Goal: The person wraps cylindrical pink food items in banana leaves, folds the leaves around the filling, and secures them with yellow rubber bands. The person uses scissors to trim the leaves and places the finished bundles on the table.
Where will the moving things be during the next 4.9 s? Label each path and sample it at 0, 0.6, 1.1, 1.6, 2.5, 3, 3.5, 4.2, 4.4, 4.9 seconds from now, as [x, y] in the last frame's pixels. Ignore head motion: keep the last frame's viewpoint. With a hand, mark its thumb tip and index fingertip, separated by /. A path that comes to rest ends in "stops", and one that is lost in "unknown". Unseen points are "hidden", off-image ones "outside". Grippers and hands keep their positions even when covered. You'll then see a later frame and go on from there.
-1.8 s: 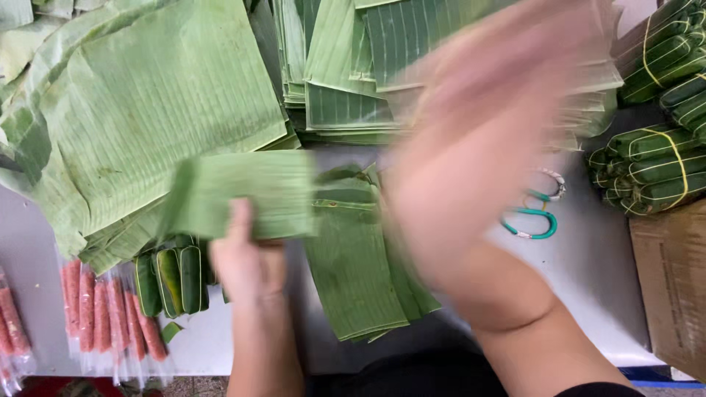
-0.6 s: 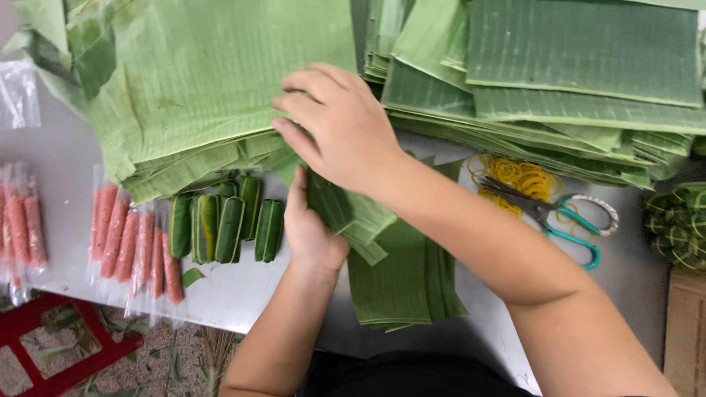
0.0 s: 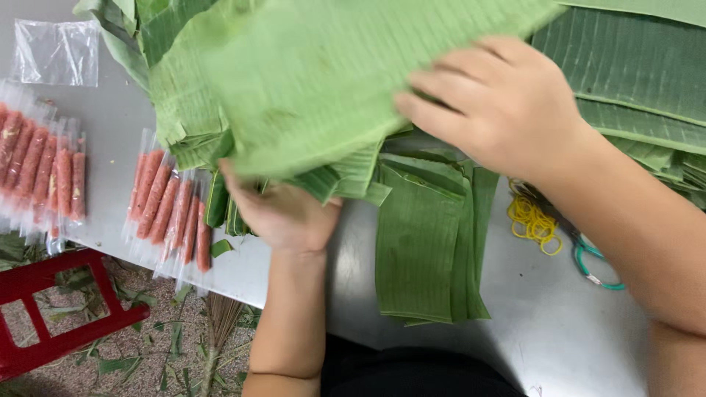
folded banana leaf scraps: [336, 176] [311, 181] [264, 51] [232, 211] [403, 254] [355, 252] [365, 256] [382, 302] [398, 324] [391, 314]
large pale banana leaf sheet: [353, 72] [451, 135] [401, 37] [358, 72] stops
blemished ragged banana leaf: [188, 94] [188, 94] [188, 94] [141, 130] [196, 297] hidden hidden hidden hidden hidden
left hand: [246, 160]/[296, 119] [353, 206]/[362, 182] [278, 80]/[226, 59] [211, 165]/[177, 134] [216, 292]/[215, 295] [344, 249]/[347, 230] [356, 243]/[374, 237] [361, 272]/[387, 271] [401, 304]/[410, 295] [354, 285]/[366, 289]
right hand: [433, 112]/[412, 96] [477, 171]/[468, 156] [416, 27]/[398, 55] [358, 233]/[321, 234] [397, 321]/[390, 343] [420, 257]/[420, 209] [404, 350]/[407, 338] [395, 381]/[366, 329] [395, 316]/[405, 295] [400, 295]/[392, 285]

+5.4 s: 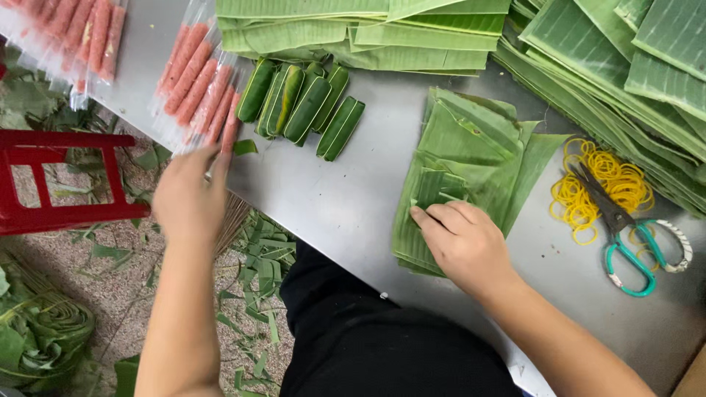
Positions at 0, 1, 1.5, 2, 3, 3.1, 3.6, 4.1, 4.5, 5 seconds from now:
folded banana leaf scraps: [438, 193] [445, 202] [450, 210] [452, 200] [445, 184] [442, 204] [453, 217] hidden hidden hidden
pink sausage in plastic sleeve: [218, 117] [405, 197] [479, 212] [495, 203] hidden hidden hidden hidden hidden hidden
rectangular banana leaf wrapper: [458, 160] [458, 160] [458, 160] [458, 160] [458, 160] [458, 160] [467, 189] [468, 183] [471, 161] [474, 132]
left hand: [224, 160]/[218, 148] [364, 216]/[356, 210] [419, 208]/[406, 216] [440, 240]/[450, 219] [426, 260]/[436, 247] [427, 264]/[439, 250] [443, 224]/[451, 211] [451, 212]/[459, 195] [463, 181]/[472, 164] [466, 151]/[481, 101]
right hand: [426, 229]/[415, 211] [431, 250]/[431, 213] [478, 228]/[484, 248] [465, 243]/[468, 219] [461, 208]/[463, 183] [457, 224]/[458, 199] [458, 237]/[465, 212] [464, 226]/[471, 206] [473, 196]/[484, 174] [488, 155]/[500, 122]

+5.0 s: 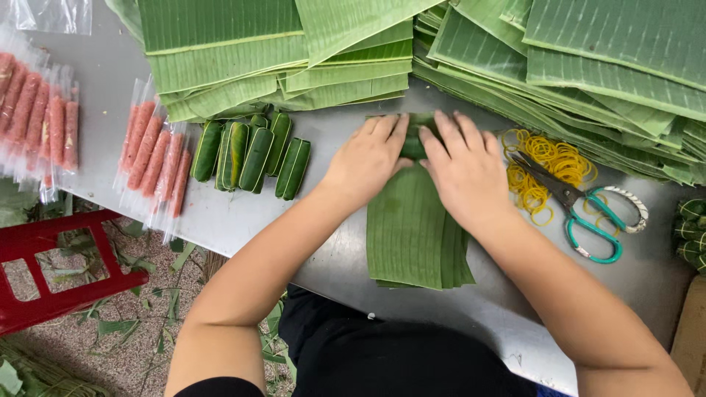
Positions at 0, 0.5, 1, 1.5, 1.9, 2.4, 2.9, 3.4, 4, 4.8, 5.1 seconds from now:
rectangular banana leaf wrapper: [414, 141] [398, 190] [418, 245] [408, 256] [426, 288] [400, 257] [414, 270] [425, 273] [407, 276] [396, 255] [372, 229]
yellow rubber band: hidden hidden hidden hidden hidden hidden hidden hidden hidden [411, 222] [382, 267]
left hand: [408, 162]/[406, 114] [412, 210]/[411, 183] [414, 277]/[411, 197] [427, 298]/[394, 220] [423, 292]/[435, 248] [413, 304]/[400, 225] [398, 302]/[417, 240] [422, 310]/[423, 230] [419, 320]/[401, 225] [397, 293]/[387, 206] [381, 275]/[369, 183]
right hand: [428, 162]/[426, 130] [417, 214]/[420, 175] [412, 288]/[415, 236] [419, 286]/[407, 234] [422, 295]/[415, 274] [430, 269]/[426, 234] [430, 253]/[415, 243] [435, 238]/[421, 240] [517, 142]/[523, 142] [440, 240]/[429, 242] [399, 287]/[408, 284]

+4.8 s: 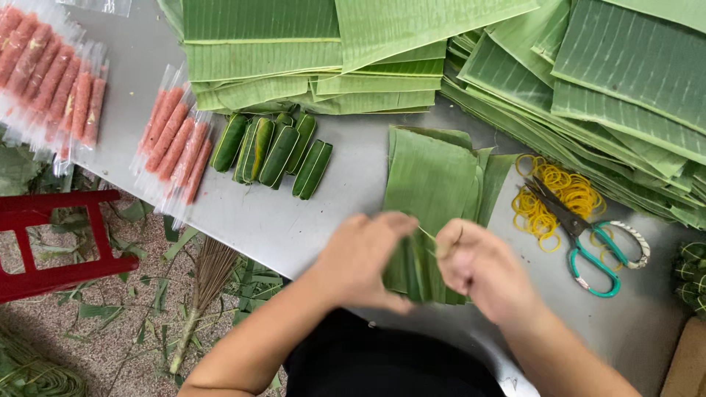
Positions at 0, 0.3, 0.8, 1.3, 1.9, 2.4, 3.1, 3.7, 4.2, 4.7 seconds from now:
large pale banana leaf sheet: [419, 25] [419, 25] [419, 25] [419, 25] [419, 25] [401, 9] [417, 116] [506, 137] [396, 181] [391, 176]
rectangular banana leaf wrapper: [415, 265] [397, 236] [352, 201] [419, 255] [385, 278] [293, 158] [292, 176] stops
yellow rubber band: [430, 235] [398, 275] [401, 250] [459, 271] [413, 276] hidden hidden hidden hidden hidden
left hand: [406, 303]/[409, 216] [399, 283]/[393, 192] [376, 240]/[385, 184] [442, 304]/[407, 202] [378, 336]/[404, 232] [307, 215]/[317, 178] [384, 164]/[391, 148] [286, 158]/[309, 142] [383, 200]/[387, 183] [393, 194]/[410, 184]
right hand: [457, 255]/[446, 256] [413, 297]/[422, 295] [434, 320]/[438, 305] [448, 283]/[427, 239] [425, 248]/[410, 260] [364, 81]/[361, 54] [435, 270]/[423, 256] [512, 219]/[500, 248] [448, 236]/[439, 217] [467, 228]/[458, 203]

